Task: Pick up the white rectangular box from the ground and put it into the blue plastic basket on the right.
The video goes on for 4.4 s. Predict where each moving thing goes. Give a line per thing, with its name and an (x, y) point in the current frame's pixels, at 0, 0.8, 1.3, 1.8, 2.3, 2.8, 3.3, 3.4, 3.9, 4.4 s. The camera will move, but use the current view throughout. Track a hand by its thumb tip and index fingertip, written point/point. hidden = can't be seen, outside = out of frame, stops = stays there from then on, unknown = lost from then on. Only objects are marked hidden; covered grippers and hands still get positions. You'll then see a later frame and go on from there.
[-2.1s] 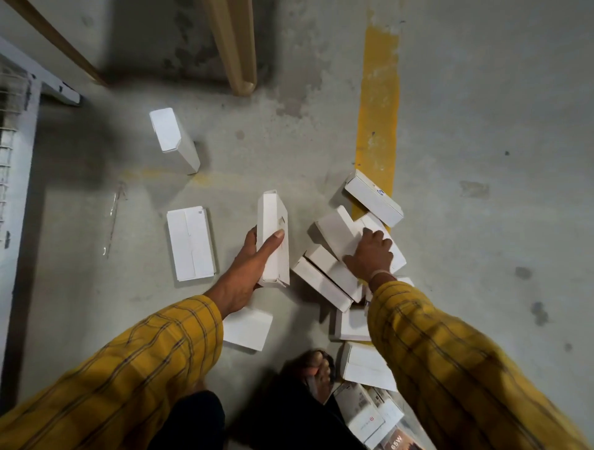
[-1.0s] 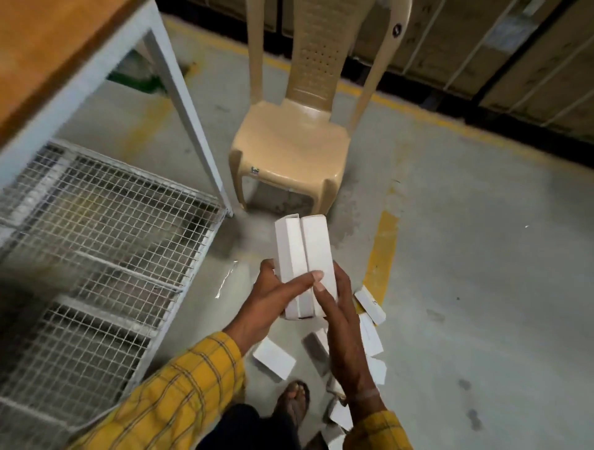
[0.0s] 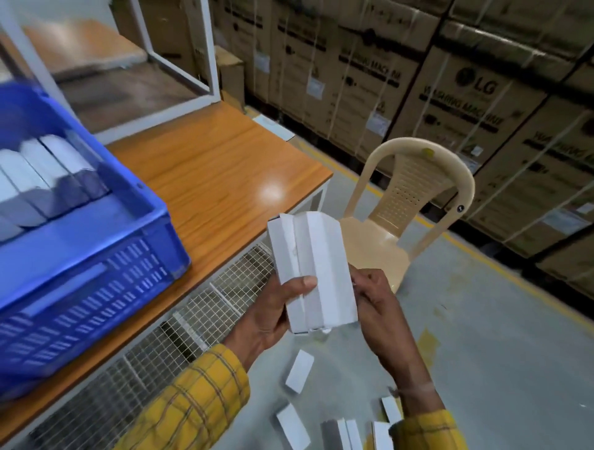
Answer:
white rectangular box: (290, 273) (115, 171) outside (61, 199) (72, 201) (82, 201) (75, 197) (75, 197) (75, 197) hidden
white rectangular box: (325, 269) (181, 169) (57, 163) (100, 187) (108, 189) (116, 190) (105, 185) (105, 185) (105, 185) hidden
left hand: (318, 287)/(318, 263) (151, 168)/(162, 169) (27, 154)/(43, 167) (60, 182)/(92, 220) (96, 209)/(104, 223) (109, 210)/(115, 218) (66, 187)/(62, 186) (76, 189)/(75, 192) (291, 315)/(289, 319) (328, 393)/(328, 400)
right hand: (349, 287)/(338, 259) (144, 178)/(150, 145) outside/(42, 179) (67, 238)/(107, 198) (76, 225)/(98, 207) (81, 233)/(102, 199) (59, 221)/(92, 185) (69, 215)/(103, 181) (379, 355)/(371, 350) outside

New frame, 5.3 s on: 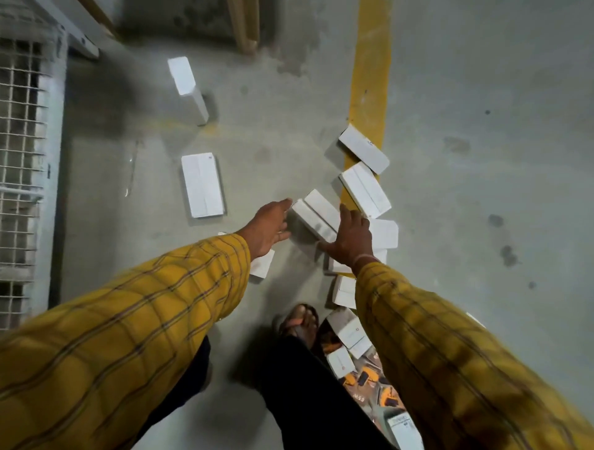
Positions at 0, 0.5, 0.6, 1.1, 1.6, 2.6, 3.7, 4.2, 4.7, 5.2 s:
white rectangular box: (324, 209) (314, 201) (311, 201) (278, 216) (206, 201) hidden hidden hidden hidden hidden
white rectangular box: (312, 221) (304, 215) (302, 220) (265, 245) (265, 227) hidden hidden hidden hidden hidden
left hand: (291, 202)/(290, 207) (294, 201)/(299, 206) (293, 201)/(296, 207) (277, 205)/(268, 213) (217, 199)/(196, 196) unknown
right hand: (317, 243)/(345, 206) (309, 229)/(327, 201) (306, 225)/(325, 200) (288, 216)/(299, 213) (257, 248)/(282, 210) unknown

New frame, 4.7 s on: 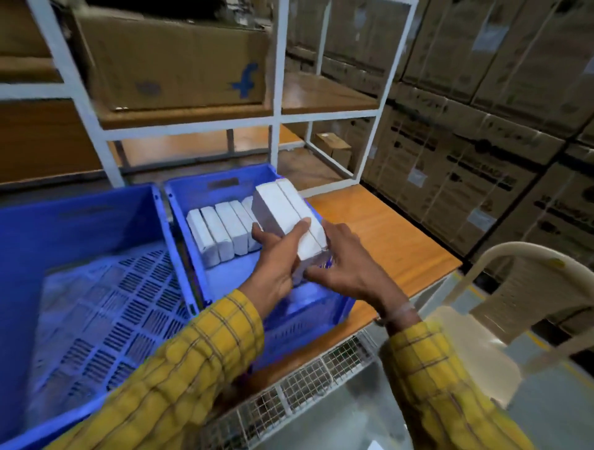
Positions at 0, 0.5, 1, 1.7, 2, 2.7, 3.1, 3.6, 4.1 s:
white rectangular box: (283, 223) (247, 253) (248, 250) (243, 245) (238, 244) (284, 281) hidden hidden hidden
white rectangular box: (303, 215) (262, 250) (263, 248) (260, 246) (256, 239) (296, 271) hidden hidden hidden
left hand: (310, 222)/(282, 222) (280, 258)/(282, 265) (258, 255)/(254, 266) (264, 259)/(267, 261) (284, 251)/(267, 248) (485, 422)/(465, 392) outside outside outside/(433, 446)
right hand: (300, 269)/(306, 240) (266, 278)/(286, 260) (266, 290)/(282, 264) (260, 282)/(282, 250) (278, 286)/(289, 250) outside outside outside outside

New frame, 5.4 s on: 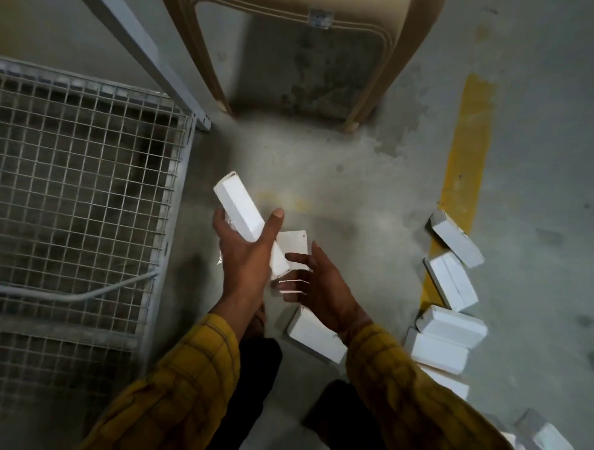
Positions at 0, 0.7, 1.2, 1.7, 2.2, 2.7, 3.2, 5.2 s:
white rectangular box: (251, 224) (263, 235) (315, 232) (334, 233) (396, 269) hidden hidden hidden
white rectangular box: (292, 252) (322, 239) (375, 248) (378, 241) (453, 289) hidden hidden hidden
left hand: (280, 212)/(228, 203) (289, 221)/(249, 209) (350, 238)/(339, 224) (387, 236)/(366, 221) (489, 292)/(432, 249) unknown
right hand: (311, 244)/(287, 261) (331, 245)/(311, 239) (412, 248)/(352, 253) (409, 230)/(382, 236) (490, 293)/(448, 277) unknown

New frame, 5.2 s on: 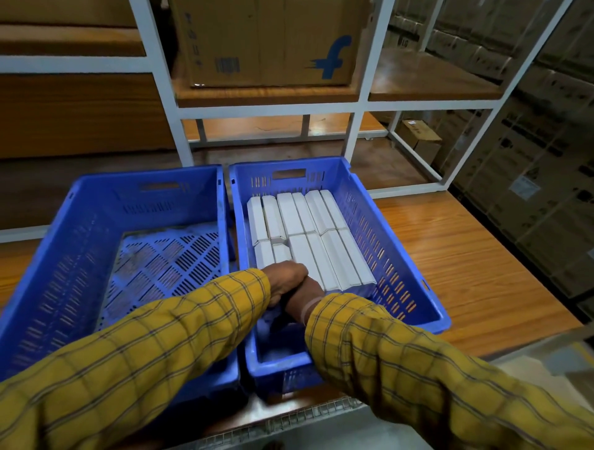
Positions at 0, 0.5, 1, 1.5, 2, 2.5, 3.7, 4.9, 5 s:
white rectangular box: hidden (265, 255) (264, 255) (266, 268) stops
white rectangular box: hidden (282, 252) (281, 250) (283, 296) stops

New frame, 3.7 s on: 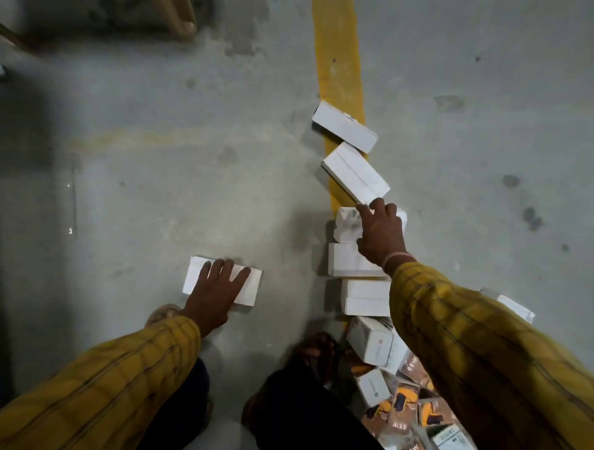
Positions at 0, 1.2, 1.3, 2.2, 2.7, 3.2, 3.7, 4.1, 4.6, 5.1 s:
white rectangular box: (223, 281) (262, 126) (230, 67) hidden hidden hidden hidden hidden hidden hidden
white rectangular box: (369, 224) (362, 56) hidden hidden hidden hidden hidden hidden hidden hidden
left hand: (207, 336)/(235, 278) (280, 15)/(266, 47) unknown
right hand: (364, 243)/(363, 211) outside/(376, 4) unknown

